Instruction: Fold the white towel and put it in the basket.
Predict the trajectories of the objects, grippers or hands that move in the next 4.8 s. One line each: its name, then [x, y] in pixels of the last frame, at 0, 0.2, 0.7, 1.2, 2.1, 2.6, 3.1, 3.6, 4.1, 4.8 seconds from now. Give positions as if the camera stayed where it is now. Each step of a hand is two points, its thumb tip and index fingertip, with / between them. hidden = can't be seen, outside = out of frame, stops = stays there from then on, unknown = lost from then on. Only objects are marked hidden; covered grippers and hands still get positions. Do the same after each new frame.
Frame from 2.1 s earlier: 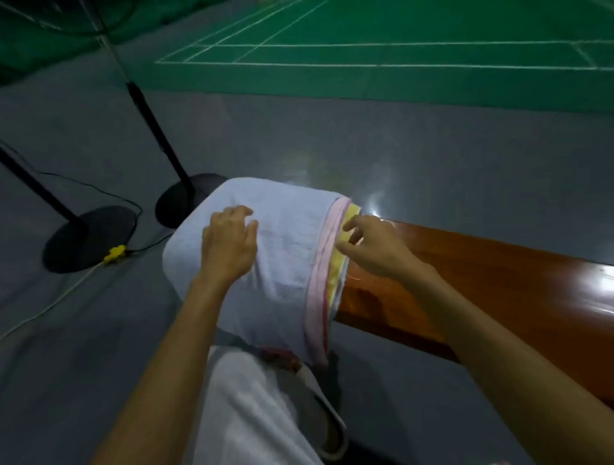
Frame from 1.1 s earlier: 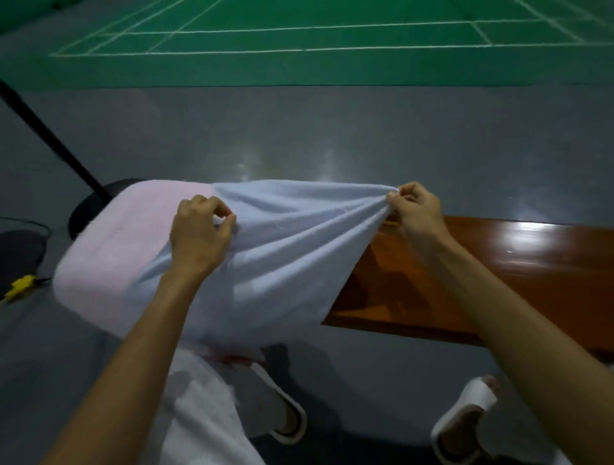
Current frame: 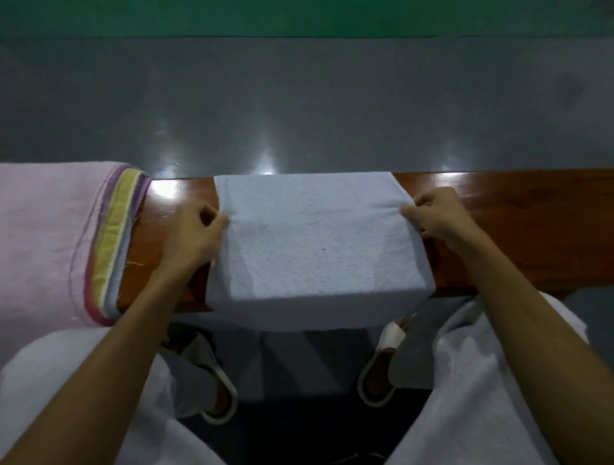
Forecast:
white striped towel: [317, 242] [312, 243] [312, 242] [311, 251] [315, 243] [316, 165] [310, 193] [318, 261] [312, 245] [310, 246]
left hand: [228, 210]/[223, 219] [221, 212]/[211, 214] [214, 231]/[213, 213] [211, 226]/[209, 226] [219, 219]/[204, 212] [167, 92]/[172, 83] [192, 204]/[200, 199] [209, 343]/[217, 338] [297, 233]/[291, 204] [248, 233]/[229, 204]
right hand: [400, 208]/[404, 213] [396, 211]/[404, 202] [400, 210]/[400, 196] [414, 216]/[410, 207] [423, 203]/[419, 205] [465, 77]/[464, 67] [439, 192]/[437, 192] [440, 312]/[439, 313] [320, 237]/[326, 204] [366, 222]/[380, 192]

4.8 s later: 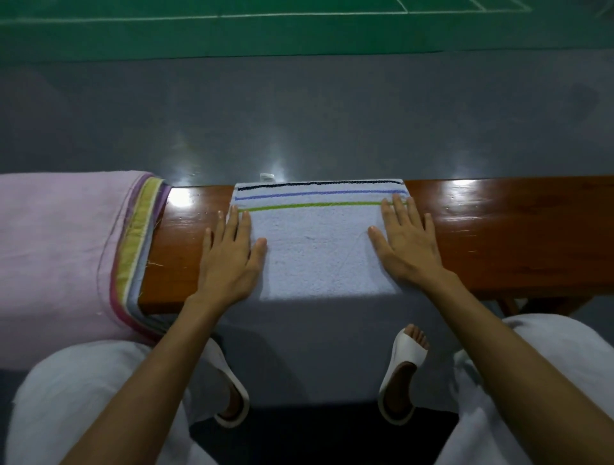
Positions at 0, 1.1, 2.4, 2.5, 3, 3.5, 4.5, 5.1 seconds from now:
white striped towel: [319, 249] [327, 252] [331, 242] [330, 217] [325, 217] [328, 238] stops
left hand: [260, 236]/[243, 209] [237, 226]/[227, 226] [213, 194]/[218, 197] [208, 177]/[214, 176] [230, 253]/[230, 249] [232, 247]/[227, 260] [259, 233]/[247, 223] [248, 216]/[247, 217]
right hand: [373, 226]/[387, 198] [412, 219]/[421, 218] [434, 174]/[437, 173] [436, 160]/[436, 157] [417, 248]/[433, 239] [420, 261]/[440, 261] [402, 227]/[409, 218] [399, 233]/[400, 217]

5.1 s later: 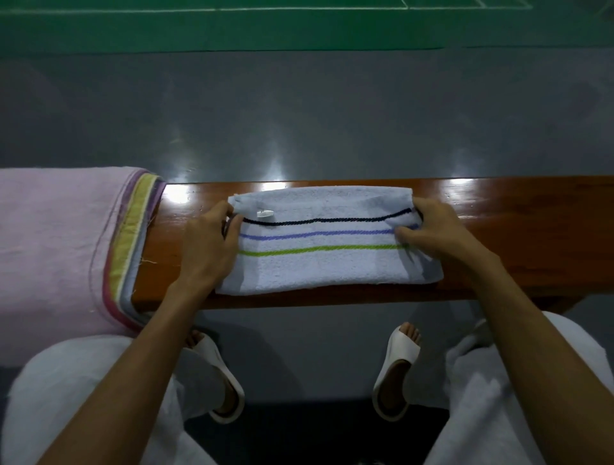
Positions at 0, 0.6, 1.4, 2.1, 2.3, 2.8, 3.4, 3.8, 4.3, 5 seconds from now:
white striped towel: [326, 238] [327, 230] [325, 229] [328, 235] [328, 235] [370, 234] [316, 237] [305, 237] [311, 239] [303, 240]
left hand: [243, 214]/[242, 215] [232, 200]/[231, 205] [306, 241]/[265, 196] [297, 240]/[269, 201] [309, 252]/[282, 212] [295, 227]/[288, 218] [288, 211]/[288, 216] [274, 233]/[266, 217] [272, 220]/[273, 232] [265, 217]/[265, 218]
right hand: [395, 232]/[396, 216] [405, 203]/[411, 193] [363, 221]/[380, 190] [396, 217]/[423, 203] [401, 219]/[420, 224] [451, 189]/[456, 192] [327, 200]/[329, 189] [315, 273]/[330, 234] [349, 222]/[352, 234] [342, 219]/[344, 232]

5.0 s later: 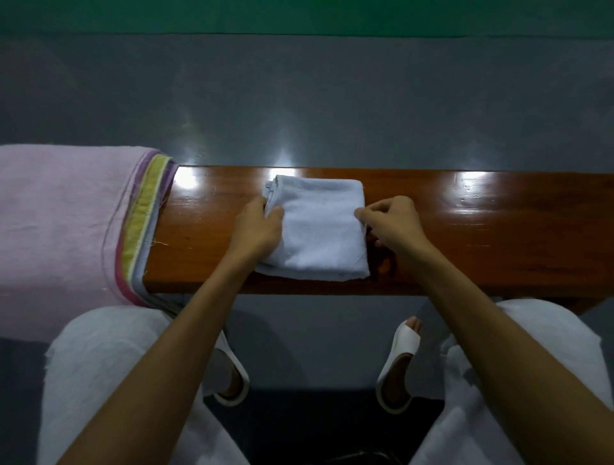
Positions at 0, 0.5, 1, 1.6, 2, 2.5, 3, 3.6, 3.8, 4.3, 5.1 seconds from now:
white striped towel: [317, 228] [315, 231] [310, 229] [312, 230] [310, 231] [309, 243] [310, 231] [312, 228] [313, 230] [313, 229] [312, 234]
left hand: [279, 202]/[278, 204] [272, 213]/[261, 214] [323, 220]/[312, 187] [298, 218]/[276, 187] [287, 243]/[289, 227] [271, 290]/[276, 253] [270, 226]/[273, 214] [269, 214]/[264, 231] [277, 216]/[267, 226] [313, 244]/[309, 212] [251, 225]/[246, 205]
right hand: [358, 208]/[359, 221] [350, 210]/[358, 215] [320, 227]/[316, 189] [322, 225]/[342, 186] [330, 244]/[336, 210] [345, 294]/[340, 248] [354, 221]/[344, 217] [358, 202]/[366, 230] [362, 206]/[371, 225] [322, 243]/[326, 214] [366, 222]/[364, 196]

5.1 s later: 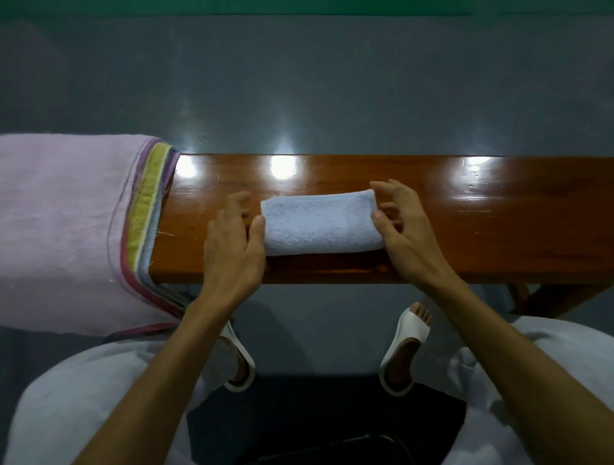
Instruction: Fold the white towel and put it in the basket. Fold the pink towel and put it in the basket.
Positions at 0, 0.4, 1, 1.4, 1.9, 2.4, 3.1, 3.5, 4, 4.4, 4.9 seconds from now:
white striped towel: [319, 223] [321, 222] [385, 227] [550, 241] outside outside [528, 415] [543, 421] [567, 430] [593, 440] hidden
left hand: [257, 214]/[251, 195] [290, 223]/[289, 211] [349, 220]/[350, 208] [478, 228]/[485, 211] outside [582, 408]/[596, 390] unknown
right hand: [374, 211]/[372, 184] [358, 218]/[360, 203] [417, 221]/[418, 203] [577, 240]/[584, 220] outside outside [563, 428]/[564, 410] unknown

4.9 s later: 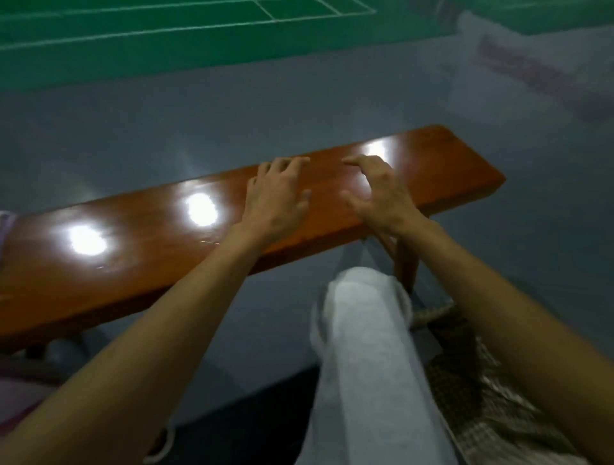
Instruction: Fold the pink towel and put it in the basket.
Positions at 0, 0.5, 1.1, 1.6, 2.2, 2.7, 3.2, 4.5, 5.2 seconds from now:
pink towel: outside outside outside outside [115, 255] [203, 247] stops
left hand: [310, 188]/[306, 155] [31, 245]/[25, 222] outside outside [27, 235]/[28, 241] [129, 238]/[131, 246] [83, 242]/[66, 249] [64, 246]/[59, 239] [48, 236]/[51, 236]
right hand: [342, 191]/[346, 163] [107, 233]/[106, 204] outside outside [188, 191]/[192, 196] [249, 185]/[253, 186] [256, 198]/[266, 199] [252, 196]/[255, 183] [262, 175]/[263, 176]

